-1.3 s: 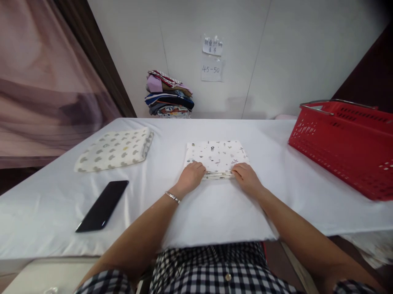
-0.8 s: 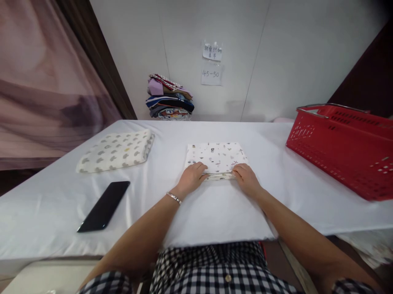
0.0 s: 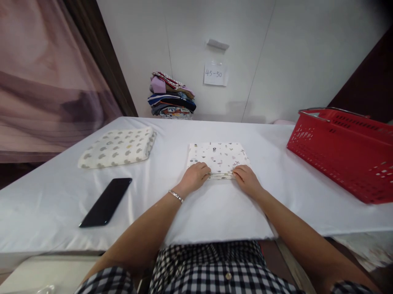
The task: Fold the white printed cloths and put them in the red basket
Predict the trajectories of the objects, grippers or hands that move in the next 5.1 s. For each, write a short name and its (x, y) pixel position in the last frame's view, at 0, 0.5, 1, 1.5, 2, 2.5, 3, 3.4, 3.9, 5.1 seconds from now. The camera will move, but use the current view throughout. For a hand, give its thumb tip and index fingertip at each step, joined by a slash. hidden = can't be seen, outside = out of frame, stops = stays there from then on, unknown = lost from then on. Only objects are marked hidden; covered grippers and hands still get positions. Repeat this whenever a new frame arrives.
left hand: (209, 174)/(210, 174) (211, 176)/(210, 176) (210, 179)/(213, 173) (202, 171)/(203, 165) (203, 172)/(204, 165) (203, 172)/(204, 165) (202, 172)/(203, 165) (202, 172)/(203, 165) (201, 171)/(202, 164) (193, 162)/(183, 159)
right hand: (235, 174)/(230, 173) (232, 178)/(226, 174) (222, 168)/(218, 162) (220, 168)/(217, 160) (227, 157)/(228, 153) (213, 152)/(215, 146) (192, 155)/(193, 148) (226, 158)/(226, 152) (237, 160)/(241, 151) (241, 160)/(246, 155)

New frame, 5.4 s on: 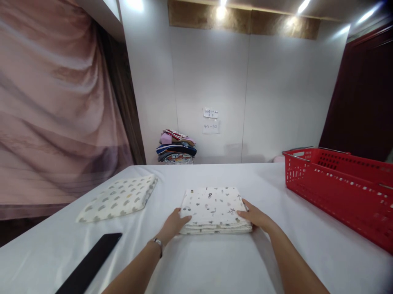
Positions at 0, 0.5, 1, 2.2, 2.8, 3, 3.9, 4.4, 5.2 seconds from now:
left hand: (190, 215)/(181, 209) (189, 214)/(180, 206) (200, 210)/(197, 202) (224, 197)/(218, 190) (203, 210)/(199, 200) (202, 207)/(199, 199) (195, 217)/(193, 208) (195, 218)/(192, 207) unknown
right hand: (238, 210)/(241, 199) (239, 213)/(239, 200) (238, 213)/(238, 200) (238, 214)/(239, 199) (230, 211)/(231, 197) (226, 217)/(226, 207) (218, 196)/(221, 190) (193, 199)/(196, 192) (212, 197)/(213, 191)

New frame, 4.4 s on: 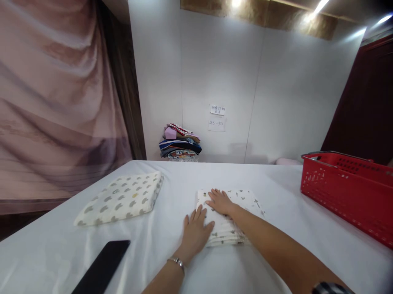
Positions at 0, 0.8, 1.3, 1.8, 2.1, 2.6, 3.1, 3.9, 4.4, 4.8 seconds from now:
right hand: (206, 201)/(207, 193) (226, 199)/(226, 193) (246, 210)/(245, 200) (250, 216)/(248, 206) (252, 218)/(251, 209) (251, 225)/(248, 215) (263, 217)/(266, 206) (258, 210)/(256, 210) (259, 208)/(264, 204) (258, 208)/(261, 200)

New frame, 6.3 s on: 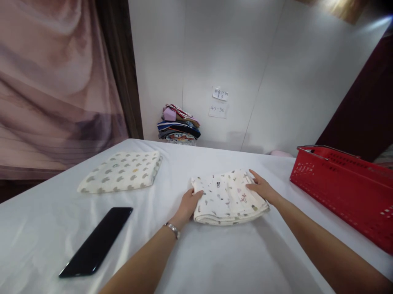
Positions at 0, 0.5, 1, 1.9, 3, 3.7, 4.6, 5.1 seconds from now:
white cloth with small scattered prints: (227, 197) (219, 199) (215, 198) (218, 204) (218, 196) (223, 203) (228, 203) (229, 203)
left hand: (204, 192)/(201, 191) (208, 192)/(205, 186) (211, 193)/(207, 184) (191, 190)/(192, 189) (179, 177)/(185, 179) (196, 185)/(197, 190) (208, 192)/(206, 198) (208, 192)/(210, 197)
right hand: (247, 184)/(250, 170) (227, 185)/(221, 168) (218, 190)/(211, 171) (246, 200)/(250, 188) (226, 180)/(230, 178) (237, 188)/(236, 191) stops

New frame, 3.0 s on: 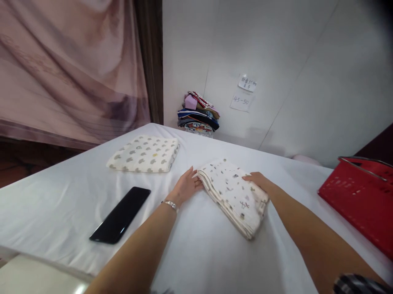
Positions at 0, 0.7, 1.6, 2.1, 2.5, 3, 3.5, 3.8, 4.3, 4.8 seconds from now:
white cloth with small scattered prints: (234, 194) (239, 204) (244, 205) (246, 205) (244, 204) (231, 203) (232, 193) (239, 190) (237, 191) (236, 189)
left hand: (195, 168)/(201, 171) (212, 179)/(212, 184) (224, 189)/(221, 195) (224, 189)/(225, 194) (224, 191)/(226, 195) (227, 193)/(222, 193) (232, 198)/(232, 192) (231, 199)/(228, 190) (232, 200)/(228, 191) (231, 199)/(228, 194)
right hand: (242, 179)/(246, 177) (255, 190)/(252, 192) (252, 187)/(253, 190) (252, 187)/(253, 190) (252, 187)/(254, 190) (233, 194)/(234, 193) (228, 210)/(237, 190) (234, 203)/(239, 188) (229, 200)/(236, 186) (232, 195)/(236, 188)

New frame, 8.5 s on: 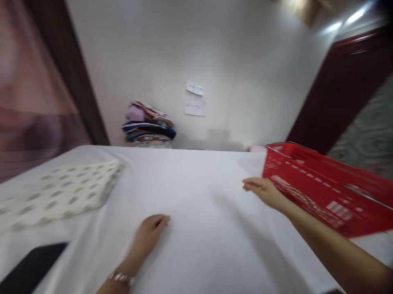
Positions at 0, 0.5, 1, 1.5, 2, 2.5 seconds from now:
cream cloth with grey hedgehog-like spots: (61, 192) (61, 192) (61, 192) (61, 192) (69, 190) (195, 208)
left hand: (170, 219)/(168, 227) (168, 222)/(170, 231) (162, 217)/(164, 215) (81, 191)/(48, 204) (65, 191)/(62, 192) (201, 229)/(201, 222)
right hand: (247, 184)/(242, 183) outside (198, 228)/(194, 230) (202, 219)/(199, 218) (200, 217)/(197, 219) (218, 196)/(214, 191)

